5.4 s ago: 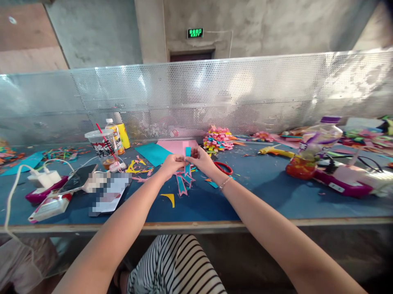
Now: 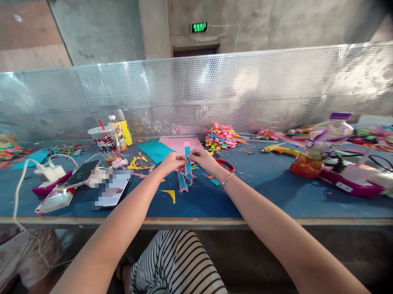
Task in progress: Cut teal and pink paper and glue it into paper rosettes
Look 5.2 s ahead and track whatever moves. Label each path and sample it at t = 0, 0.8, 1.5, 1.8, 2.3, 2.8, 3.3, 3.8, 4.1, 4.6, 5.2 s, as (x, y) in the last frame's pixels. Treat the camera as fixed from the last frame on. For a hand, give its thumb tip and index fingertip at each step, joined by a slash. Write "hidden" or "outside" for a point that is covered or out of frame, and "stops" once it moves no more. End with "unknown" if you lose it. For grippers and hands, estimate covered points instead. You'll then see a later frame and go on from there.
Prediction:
teal paper strip: (188, 159) (184, 158) (184, 158) (187, 159) (192, 157) (186, 153) (176, 144) (177, 143) (177, 145) (176, 145) (177, 150)
pink paper strip with notched end: (188, 161) (184, 160) (184, 160) (188, 162) (187, 170) (185, 174) stops
scissors with yellow and red handles: (222, 165) (208, 163) (214, 144) (198, 146) (201, 144) (201, 144) (188, 157) stops
left hand: (191, 162)/(186, 163) (186, 157)/(182, 159) (186, 157)/(182, 159) (190, 160)/(186, 162) (191, 163)/(187, 165) (190, 157)/(186, 159) (178, 146)/(177, 148) (178, 144)/(178, 148) (178, 144)/(178, 149) (176, 143)/(175, 148) (174, 143)/(173, 147)
right hand: (186, 155)/(191, 158) (209, 164)/(211, 159) (210, 149)/(218, 144) (189, 152)/(200, 147) (192, 151)/(203, 146) (192, 148)/(201, 147) (182, 159)/(189, 159) (184, 155)/(190, 161) (184, 155)/(189, 162) (181, 157)/(189, 160) (183, 155)/(190, 165)

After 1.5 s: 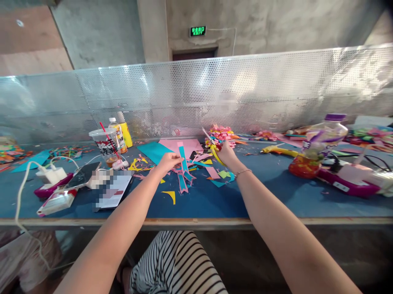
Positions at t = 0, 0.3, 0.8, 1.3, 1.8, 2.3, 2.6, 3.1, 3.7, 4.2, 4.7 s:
teal paper strip: (184, 159) (187, 161) (191, 158) (186, 155) (176, 146) (177, 144) (177, 146) (175, 146) (177, 152) (179, 153) (180, 154)
pink paper strip with notched end: (184, 162) (187, 163) (187, 171) (184, 175) stops
scissors with yellow and red handles: (213, 145) (197, 148) (200, 145) (200, 146) (188, 158) stops
left hand: (186, 159)/(182, 161) (190, 161)/(185, 164) (191, 164)/(187, 166) (189, 158)/(186, 160) (178, 148)/(176, 150) (178, 146)/(177, 150) (178, 146)/(178, 151) (176, 145)/(175, 149) (174, 144)/(173, 149) (177, 145)/(176, 150) (180, 147)/(178, 151)
right hand: (210, 150)/(217, 146) (189, 153)/(200, 148) (192, 153)/(202, 147) (192, 149)/(200, 148) (182, 161)/(188, 160) (184, 156)/(189, 162) (184, 157)/(189, 163) (181, 159)/(189, 161) (182, 157)/(189, 167) (180, 155)/(189, 165) (186, 154)/(190, 168)

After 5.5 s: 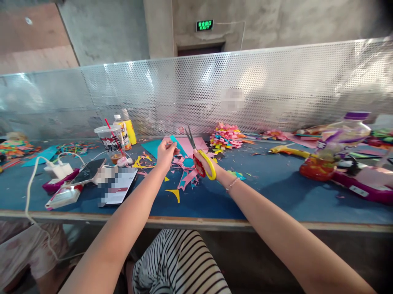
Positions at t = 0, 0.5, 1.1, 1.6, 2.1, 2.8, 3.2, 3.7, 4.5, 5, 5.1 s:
teal paper strip: (179, 147) (171, 143) (166, 143) (167, 143) (175, 144) (193, 157) (189, 152) (186, 147) (175, 137) stops
scissors with yellow and red handles: (197, 153) (195, 154) (193, 155) (193, 155) (200, 151) (205, 147) (207, 148) (202, 150) (195, 158) stops
left hand: (177, 141)/(174, 144) (177, 143)/(170, 144) (178, 139)/(177, 142) (179, 140)/(178, 142) (185, 146)/(179, 148) (193, 166)/(191, 166) (189, 153)/(183, 155) (191, 150)/(187, 153) (179, 141)/(178, 145) stops
right hand: (193, 150)/(198, 162) (191, 152)/(195, 161) (188, 157)/(194, 160) (187, 158)/(195, 159) (194, 152)/(201, 154) (198, 150)/(204, 144) (199, 154)/(204, 147) (192, 154)/(197, 149) (189, 160)/(193, 163) (187, 158)/(195, 165) (187, 158)/(195, 165)

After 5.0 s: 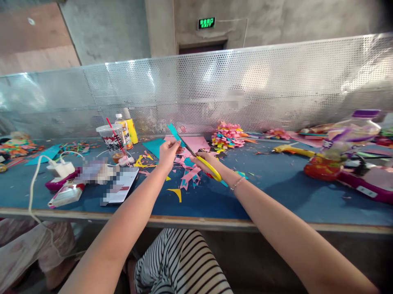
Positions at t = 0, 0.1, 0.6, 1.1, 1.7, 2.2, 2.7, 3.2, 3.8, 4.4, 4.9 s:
teal paper strip: (176, 135) (176, 135) (177, 136) (178, 137) (180, 138) (181, 139) (180, 140) (188, 148) (193, 148) (196, 152) (196, 154)
scissors with yellow and red handles: (197, 157) (197, 157) (197, 158) (198, 157) (198, 157) (198, 156) (210, 151) (220, 157) (237, 165) stops
left hand: (181, 140)/(179, 144) (181, 140)/(179, 144) (182, 141)/(180, 145) (184, 142)/(181, 146) (186, 143)/(183, 147) (187, 144)/(184, 148) (186, 145)/(184, 147) (192, 152)/(190, 154) (196, 170)/(194, 168) (190, 173)/(194, 170) (194, 161)/(190, 161)
right hand: (189, 157)/(197, 164) (189, 157)/(197, 164) (188, 157)/(195, 165) (189, 154)/(194, 164) (190, 155)/(194, 164) (189, 154)/(196, 164) (205, 153)/(211, 153) unknown

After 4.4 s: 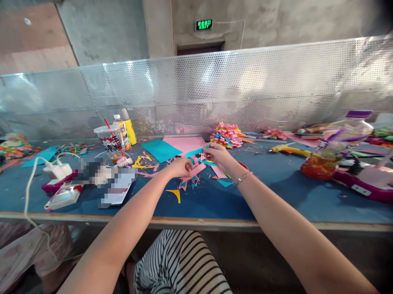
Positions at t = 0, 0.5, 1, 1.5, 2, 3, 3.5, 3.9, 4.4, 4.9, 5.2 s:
teal paper strip: (195, 153) (194, 154) (190, 166) (190, 167) (191, 161) (193, 159) stops
pink paper strip with notched end: (195, 171) (187, 169) (192, 154) (191, 156) (191, 158) (194, 160) stops
left hand: (189, 174)/(193, 170) (192, 161)/(188, 161) (193, 158)/(191, 159) (197, 162)/(192, 160) (196, 159)/(189, 160) (200, 166)/(190, 164) stops
right hand: (202, 149)/(204, 150) (202, 149)/(205, 150) (195, 158)/(196, 158) (195, 158)/(194, 158) (192, 156)/(198, 158) (193, 153)/(199, 159) (194, 154)/(199, 159) stops

